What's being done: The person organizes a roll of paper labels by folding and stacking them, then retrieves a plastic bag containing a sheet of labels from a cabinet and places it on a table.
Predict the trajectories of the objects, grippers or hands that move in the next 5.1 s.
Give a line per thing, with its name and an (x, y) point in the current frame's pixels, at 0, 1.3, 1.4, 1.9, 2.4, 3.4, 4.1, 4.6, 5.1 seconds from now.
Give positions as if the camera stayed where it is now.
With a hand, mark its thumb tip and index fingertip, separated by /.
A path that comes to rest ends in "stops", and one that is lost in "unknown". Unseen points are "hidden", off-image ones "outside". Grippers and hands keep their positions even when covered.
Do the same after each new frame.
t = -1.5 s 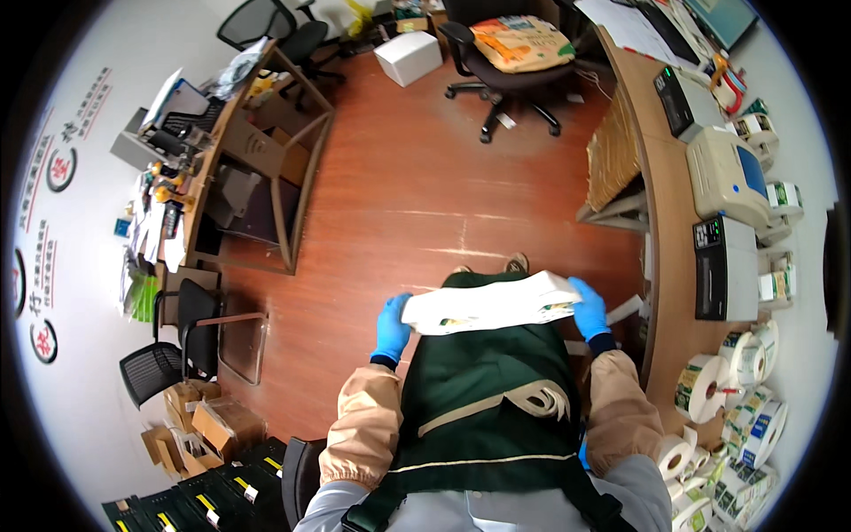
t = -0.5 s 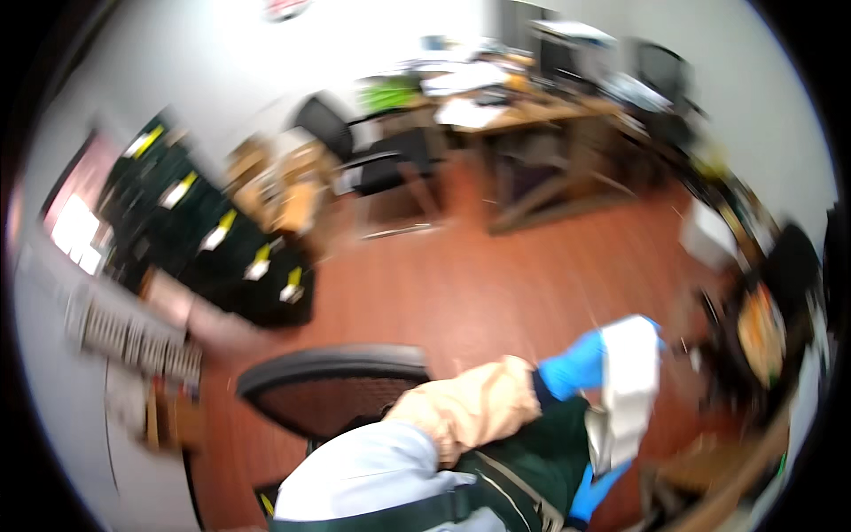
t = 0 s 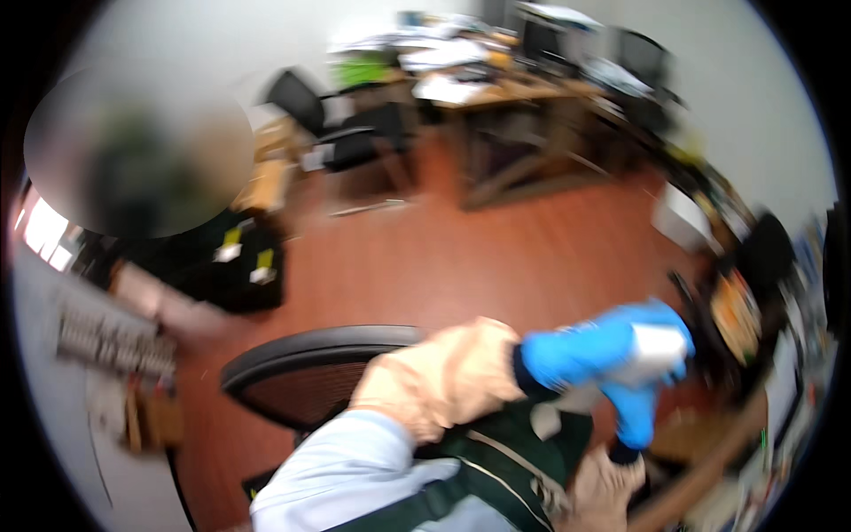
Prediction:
folded stack of white label strip: (645, 356) (750, 447) (728, 463) (720, 468) (724, 461) (733, 455) (728, 457) (739, 461) (733, 463)
left hand: (646, 347)/(684, 342) (568, 396)/(570, 410) (570, 399)/(573, 412) (575, 398)/(576, 412) (580, 397)/(580, 411) (571, 398)/(573, 412) (567, 396)/(569, 407) (563, 395)/(565, 403) (561, 389)/(559, 394)
right hand: (613, 381)/(644, 345) (742, 457)/(745, 448) (721, 475)/(726, 465) (717, 480)/(716, 491) (759, 422)/(775, 422) (713, 471)/(728, 473) (701, 466)/(714, 475) (717, 467)/(735, 474) (537, 439)/(550, 441)

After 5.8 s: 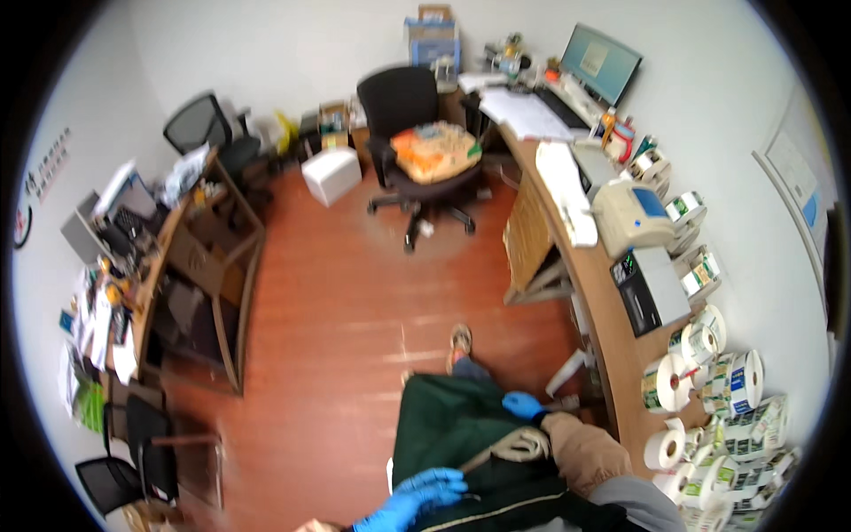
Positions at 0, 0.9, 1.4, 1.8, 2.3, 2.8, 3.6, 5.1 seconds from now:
left hand: (444, 487)/(456, 474) (438, 487)/(449, 472) (435, 484)/(443, 466) (441, 489)/(452, 473) (420, 471)/(428, 459) (317, 450)/(322, 438) (370, 476)/(380, 468) outside
right hand: (502, 403)/(505, 403) (514, 399)/(515, 397) (516, 399)/(517, 398) (517, 399)/(518, 398) (524, 394)/(524, 392) (496, 354)/(502, 352) (216, 449)/(223, 445) unknown

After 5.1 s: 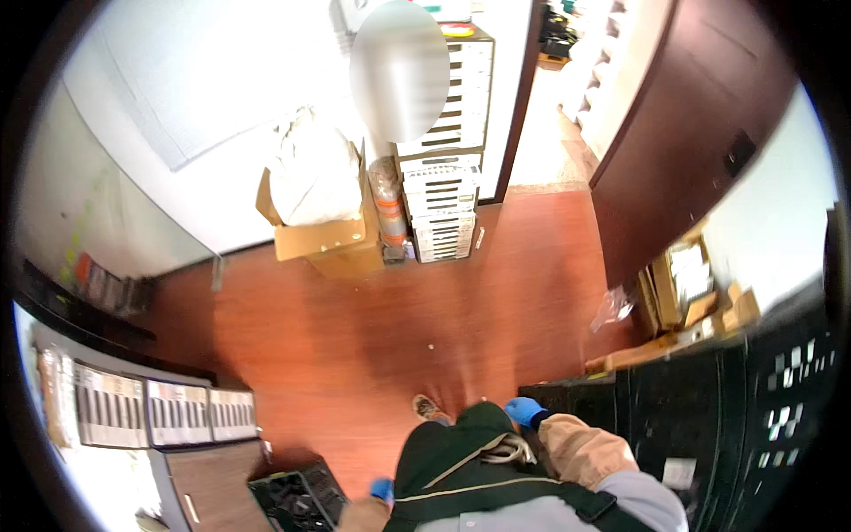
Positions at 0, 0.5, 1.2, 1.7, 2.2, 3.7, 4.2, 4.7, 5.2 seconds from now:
white plastic drawer: (443, 229) (443, 229) (452, 251) (448, 244) stops
left hand: (385, 476)/(383, 481) (451, 359)/(456, 359) (460, 362)/(466, 363) (457, 369)/(464, 369) stops
right hand: (509, 406)/(511, 408) (461, 254)/(461, 241) (464, 271)/(465, 267) (457, 258)/(457, 244) (447, 247)/(448, 229) (457, 260)/(462, 245) (452, 249)/(458, 232) (447, 248)/(447, 236) (461, 283)/(467, 282)

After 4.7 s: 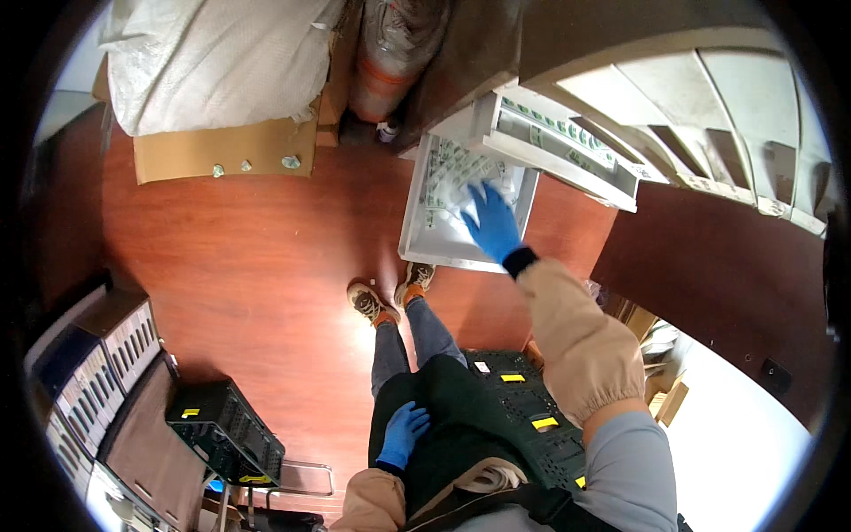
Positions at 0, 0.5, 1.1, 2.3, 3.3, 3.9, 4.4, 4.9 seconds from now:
white plastic drawer: (467, 210) (469, 206) (508, 137) hidden hidden hidden hidden hidden
plastic bag of white sheets with dark green label: hidden hidden hidden (95, 462) (95, 462) (95, 462) (102, 472) (102, 483)
left hand: (407, 410)/(414, 403) (405, 409)/(413, 401) (410, 389)/(418, 383) (327, 455)/(327, 453) (216, 452)/(222, 449) (243, 468)/(246, 465) (192, 511)/(190, 507) (123, 493)/(125, 483)
right hand: (462, 216)/(471, 190) (459, 288)/(467, 281) (498, 220)/(495, 209) (206, 361)/(214, 355) (105, 355)/(112, 345) (104, 469)/(103, 466) (98, 467)/(92, 462) (102, 482)/(101, 478)

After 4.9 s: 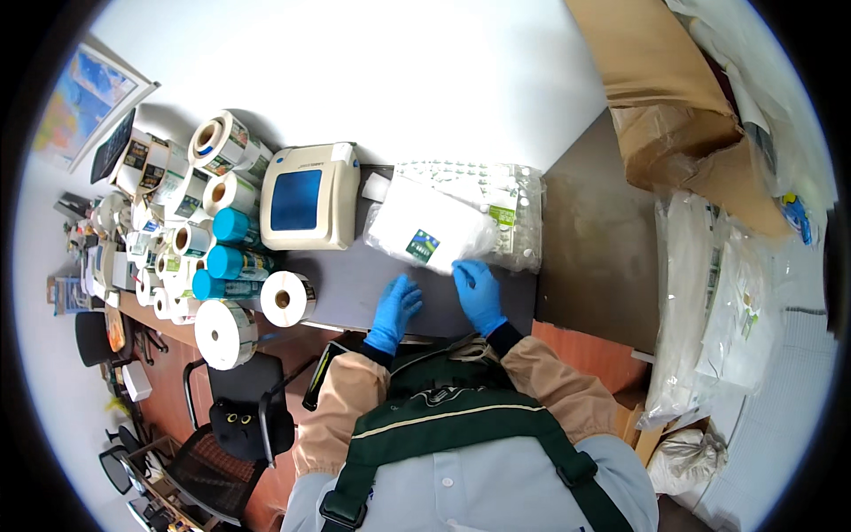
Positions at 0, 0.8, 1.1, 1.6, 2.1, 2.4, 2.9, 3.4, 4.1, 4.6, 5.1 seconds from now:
plastic bag of white sheets with dark green label: (428, 230) (480, 211) stops
left-hinged brown wooden cabinet door: (344, 313) (344, 313) (344, 313) (334, 309) (330, 341) (340, 350) (348, 366) (324, 382) (309, 386) (285, 363) (285, 363)
right-hinged brown wooden cabinet door: (440, 303) (440, 303) (463, 319) (464, 312) (457, 318) (448, 321) (442, 371) (453, 390) (472, 385) stops
clear plastic bag of green-printed label sheets: hidden hidden hidden hidden (299, 341) (299, 341) (299, 341) (299, 341) (299, 341) (299, 341) (308, 311)
left hand: (403, 282)/(405, 278) (419, 366)/(426, 359) (390, 363)/(392, 358) (342, 317)/(344, 320) (313, 371)/(317, 369) (309, 375)/(313, 374) (309, 376)/(311, 374) (295, 391)/(293, 384) (287, 399)/(281, 388) (344, 430)/(342, 431) (302, 285)/(279, 288)
right hand: (460, 271)/(460, 265) (466, 308)/(462, 286) (430, 368)/(418, 351) (417, 369)/(407, 342) (425, 373)/(410, 354) (408, 359)/(385, 346) (418, 409)/(404, 400) (462, 453)/(451, 443) (429, 401)/(430, 387) (354, 266)/(360, 247) (362, 278)/(370, 262)

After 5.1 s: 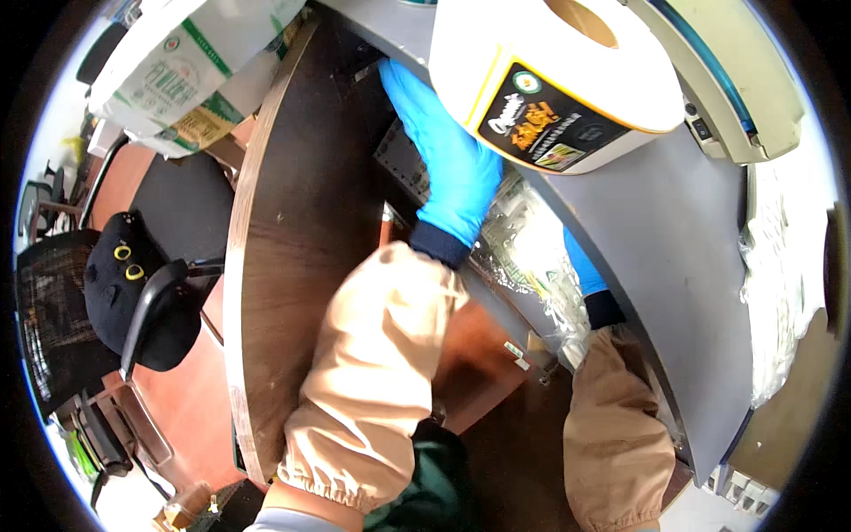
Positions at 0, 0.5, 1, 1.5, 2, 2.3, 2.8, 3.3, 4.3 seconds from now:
clear plastic bag of green-printed label sheets: (452, 171) (474, 152) (488, 159) (502, 142) (506, 137) (504, 134) (542, 133) (490, 136) (490, 136)
left hand: (475, 115)/(418, 80) (449, 57)/(459, 46) (496, 175)/(529, 163) (516, 139)/(528, 122) (524, 137)/(531, 107) (476, 210)/(502, 172) (476, 218)/(510, 193) (462, 212)/(499, 188) (476, 215)/(498, 184)
right hand: (558, 214)/(573, 202) (553, 212)/(577, 192) (583, 202)/(615, 183) (593, 198)/(608, 193) (587, 196)/(595, 190) (592, 175)/(606, 165) (622, 160)/(640, 150) (568, 204)/(600, 186) (602, 341)/(616, 328)

